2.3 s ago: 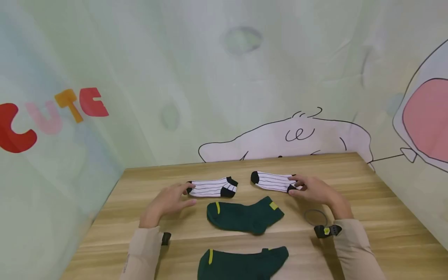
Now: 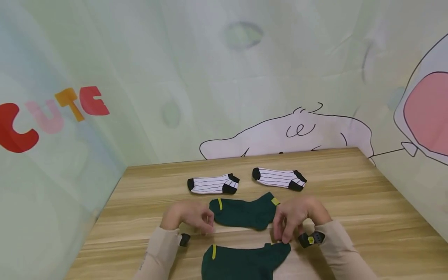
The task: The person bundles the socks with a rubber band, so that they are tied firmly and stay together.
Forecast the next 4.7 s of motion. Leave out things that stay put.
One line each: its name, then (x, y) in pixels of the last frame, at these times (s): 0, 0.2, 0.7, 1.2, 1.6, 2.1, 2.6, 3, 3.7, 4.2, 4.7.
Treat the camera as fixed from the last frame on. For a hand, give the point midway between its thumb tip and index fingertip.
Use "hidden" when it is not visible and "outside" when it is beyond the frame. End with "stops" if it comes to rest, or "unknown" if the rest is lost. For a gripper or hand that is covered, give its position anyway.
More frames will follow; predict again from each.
dark green sock with yellow marks: (244, 261) (244, 261) (245, 262) (247, 262) (249, 261) (251, 254) (253, 249) (250, 246) (248, 240) (248, 234) (248, 223)
left hand: (204, 229) (206, 233) (206, 241) (206, 246) (209, 246) (212, 247) (210, 243) (209, 236) (208, 223) (207, 216) (206, 208)
right hand: (273, 239) (272, 241) (272, 244) (272, 238) (270, 232) (265, 222) (266, 220) (270, 220) (273, 218) (269, 211) (266, 202)

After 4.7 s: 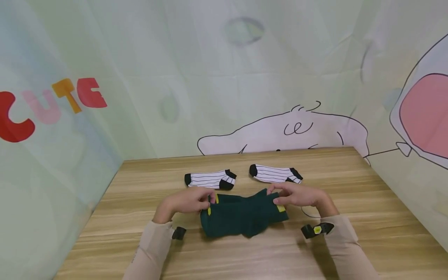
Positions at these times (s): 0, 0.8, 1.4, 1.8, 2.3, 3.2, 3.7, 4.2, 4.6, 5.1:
dark green sock with yellow marks: (244, 219) (243, 206) stops
left hand: (203, 203) (206, 190) (208, 189) (210, 190) (208, 189) (207, 195) (206, 197) (206, 196) stops
right hand: (262, 198) (259, 186) (260, 184) (261, 185) (260, 185) (261, 186) (260, 190) (261, 191) (262, 188) (261, 185)

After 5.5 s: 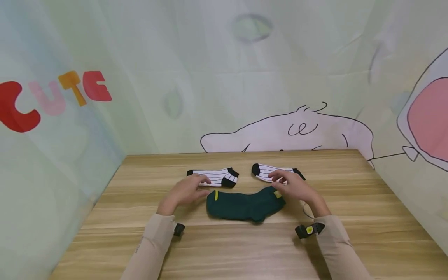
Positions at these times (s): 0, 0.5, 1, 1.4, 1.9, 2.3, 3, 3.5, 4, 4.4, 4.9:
left hand: (202, 187) (196, 179) (193, 179) (190, 177) (191, 174) (190, 174) (189, 177) (188, 177) (187, 180) (188, 180) (192, 178)
right hand: (262, 180) (254, 172) (244, 166) (239, 166) (233, 163) (230, 167) (227, 173) (227, 177) (228, 179) (231, 177) (235, 173)

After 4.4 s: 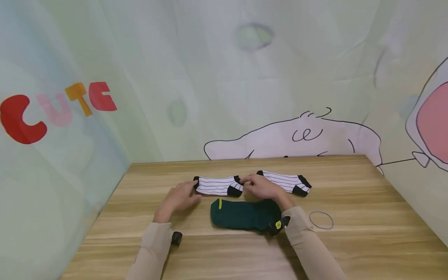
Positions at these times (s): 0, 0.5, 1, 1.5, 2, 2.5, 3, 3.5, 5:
white striped sock with black toe and heel: (218, 186) (222, 185) (224, 184) (225, 185) (228, 183) (233, 184) (236, 187) (240, 189) (250, 198)
left hand: (191, 187) (195, 185) (196, 180) (194, 178) (194, 178) (199, 177) (203, 180) (205, 184) (214, 191)
right hand: (234, 184) (239, 180) (238, 177) (240, 176) (245, 179) (251, 180) (258, 185) (262, 186) (272, 192)

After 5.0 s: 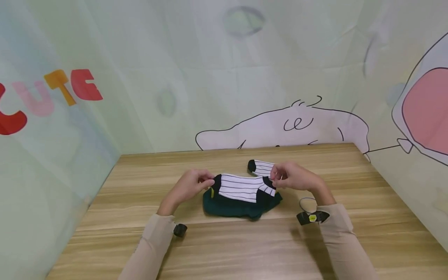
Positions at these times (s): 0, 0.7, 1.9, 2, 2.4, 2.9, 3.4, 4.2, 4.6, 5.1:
white striped sock with black toe and heel: (242, 188) (244, 191) (245, 196) stops
left hand: (207, 182) (209, 183) (211, 188) (211, 189) (211, 192) (213, 192) (216, 192) (228, 182) (233, 177) (235, 174)
right hand: (264, 182) (265, 184) (267, 189) (267, 189) (267, 190) (269, 188) (269, 184) (275, 176) (279, 174) (282, 173)

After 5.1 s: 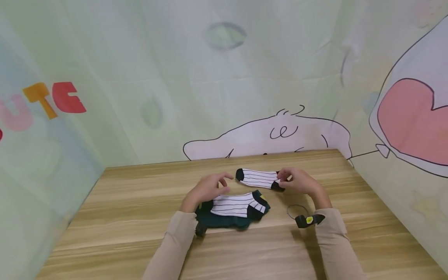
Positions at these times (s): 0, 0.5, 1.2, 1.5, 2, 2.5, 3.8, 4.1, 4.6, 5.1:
white striped sock with black toe and heel: (261, 179) (261, 179) (261, 179) (262, 179) (262, 178) (258, 181) (251, 181) (251, 182) (250, 180) (248, 177)
left hand: (223, 183) (228, 180) (232, 184) (233, 186) (231, 186) (229, 186) (224, 182) (224, 184) (220, 177) (219, 176)

